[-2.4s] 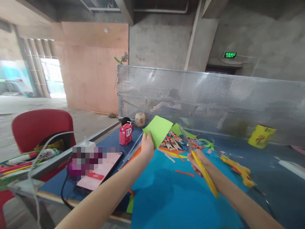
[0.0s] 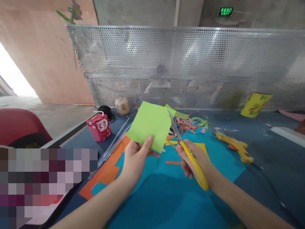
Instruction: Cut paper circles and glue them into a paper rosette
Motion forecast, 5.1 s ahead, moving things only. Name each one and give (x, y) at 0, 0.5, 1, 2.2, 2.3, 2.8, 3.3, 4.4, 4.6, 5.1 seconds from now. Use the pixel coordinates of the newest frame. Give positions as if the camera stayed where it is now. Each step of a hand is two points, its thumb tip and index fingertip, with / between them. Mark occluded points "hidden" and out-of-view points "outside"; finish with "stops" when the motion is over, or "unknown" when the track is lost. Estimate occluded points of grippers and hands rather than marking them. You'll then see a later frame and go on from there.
light green paper piece: (151, 127) (151, 126) (149, 123) (148, 120) (148, 121) (152, 122) (152, 122) (141, 117) (143, 118) (152, 123)
yellow-handled scissors: (185, 148) (187, 146) (187, 146) (189, 142) (189, 142) (189, 143) (189, 143) (189, 143) (187, 146) (191, 144)
left hand: (154, 137)/(153, 135) (158, 139)/(155, 142) (150, 134)/(148, 136) (143, 129)/(143, 134) (142, 128)/(142, 134) (145, 130)/(146, 135) (145, 129)/(145, 133) (138, 125)/(138, 129) (139, 125)/(139, 129) (146, 129)/(146, 132)
right hand: (169, 144)/(178, 150) (173, 143)/(182, 150) (174, 144)/(183, 151) (177, 140)/(183, 145) (177, 140)/(184, 146) (176, 142)/(184, 147) (176, 141)/(184, 147) (175, 142)/(185, 148) (175, 144)/(184, 150) (179, 141)/(183, 148)

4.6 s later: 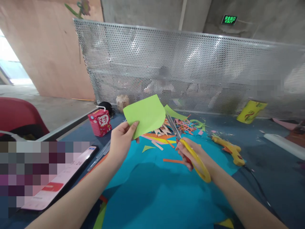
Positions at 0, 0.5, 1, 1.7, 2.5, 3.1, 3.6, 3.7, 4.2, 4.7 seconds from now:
light green paper piece: (145, 116) (153, 121) (155, 123) (152, 122) (151, 122) (153, 127) (150, 129) (149, 129) (160, 137) (146, 127)
left hand: (140, 122)/(140, 126) (147, 126)/(146, 129) (147, 128)/(147, 132) (143, 123)/(142, 126) (140, 122)/(138, 126) (141, 124)/(141, 128) (139, 125)/(137, 128) (139, 124)/(137, 127) (148, 130)/(151, 134) (145, 129)/(133, 117)
right hand: (173, 142)/(182, 149) (177, 139)/(180, 147) (178, 138)/(181, 146) (174, 142)/(182, 148) (175, 139)/(181, 147) (176, 139)/(183, 147) (174, 145)/(184, 149) (174, 146)/(184, 149) (177, 140)/(184, 148) (176, 139)/(181, 147)

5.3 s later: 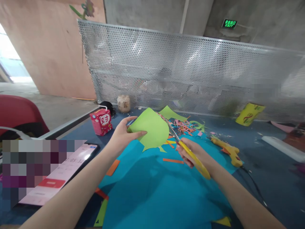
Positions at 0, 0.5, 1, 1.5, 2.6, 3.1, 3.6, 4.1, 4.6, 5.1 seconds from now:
light green paper piece: (151, 129) (150, 128) (150, 130) (151, 130) (149, 127) (148, 130) (149, 135) (152, 133) (170, 132) (160, 124)
yellow-handled scissors: (183, 146) (184, 145) (184, 146) (184, 145) (184, 147) (184, 148) (185, 149) (184, 149) (190, 145) (185, 145)
left hand: (148, 131)/(138, 118) (147, 131)/(137, 118) (148, 132)/(139, 119) (148, 132)/(139, 119) (144, 126)/(134, 116) (143, 125)/(134, 116) (146, 127)/(138, 116) (144, 123)/(137, 118) (161, 140)/(162, 146) (160, 137)/(157, 138)
right hand: (172, 146)/(181, 150) (174, 146)/(182, 149) (174, 146)/(182, 150) (174, 145)/(182, 150) (173, 147)/(182, 150) (173, 148)/(181, 152) (173, 150)/(182, 153) (174, 148)/(181, 152) (180, 142)/(180, 148) (175, 141)/(178, 149)

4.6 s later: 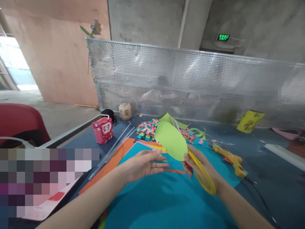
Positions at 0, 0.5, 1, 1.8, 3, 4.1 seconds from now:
light green paper piece: (171, 141) (162, 133) (149, 124) (160, 132) (157, 132) (156, 134)
yellow-handled scissors: (192, 155) (186, 155) (184, 156) (188, 153) (187, 154) (186, 155)
left hand: (162, 150)/(164, 155) (162, 146)/(158, 147) (144, 131)/(140, 131) (160, 144)/(153, 140) (154, 140)/(149, 138) (149, 137)/(143, 136)
right hand: (181, 152)/(181, 157) (177, 151)/(180, 159) (174, 153)/(182, 160) (176, 148)/(182, 155) (175, 150)/(184, 156) (174, 153)/(184, 158)

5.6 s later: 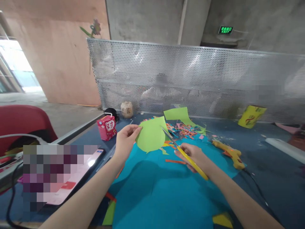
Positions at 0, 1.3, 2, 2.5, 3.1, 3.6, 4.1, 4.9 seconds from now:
light green paper piece: (151, 135) (152, 142) (155, 134) (155, 135) (153, 133) (153, 134) (153, 136) (165, 141)
yellow-handled scissors: (183, 153) (183, 155) (184, 150) (184, 149) (184, 149) (184, 150) (184, 150) (185, 144)
left hand: (144, 127)/(141, 129) (146, 128)/(146, 130) (154, 141)/(151, 135) (153, 138)/(149, 132) (149, 134)/(145, 131) (148, 133)/(143, 129) (148, 132)/(143, 128) (160, 144)/(154, 140)
right hand: (171, 152)/(182, 155) (170, 156)/(183, 157) (173, 150)/(181, 154) (172, 149)/(182, 152) (172, 150)/(182, 154) (173, 150)/(181, 153) (172, 151)/(183, 154) (172, 147)/(177, 142)

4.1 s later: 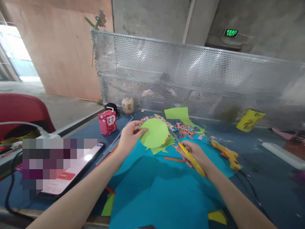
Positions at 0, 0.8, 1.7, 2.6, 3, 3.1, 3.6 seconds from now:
light green paper piece: (154, 133) (166, 138) (185, 129) (186, 128) stops
yellow-handled scissors: (183, 149) (185, 143) (197, 139) stops
green paper scraps: (158, 150) (158, 150) (168, 145) (170, 146) (164, 146) (166, 148) (160, 145)
left hand: (149, 129)/(144, 124) (161, 141)/(155, 137) (154, 143)/(154, 142) (163, 142)/(164, 139) (160, 142)/(150, 135) (166, 150)/(152, 136) (155, 141)/(156, 130)
right hand: (172, 149)/(182, 152) (172, 145)/(177, 140) (187, 138)/(191, 135) (194, 132)/(192, 132) stops

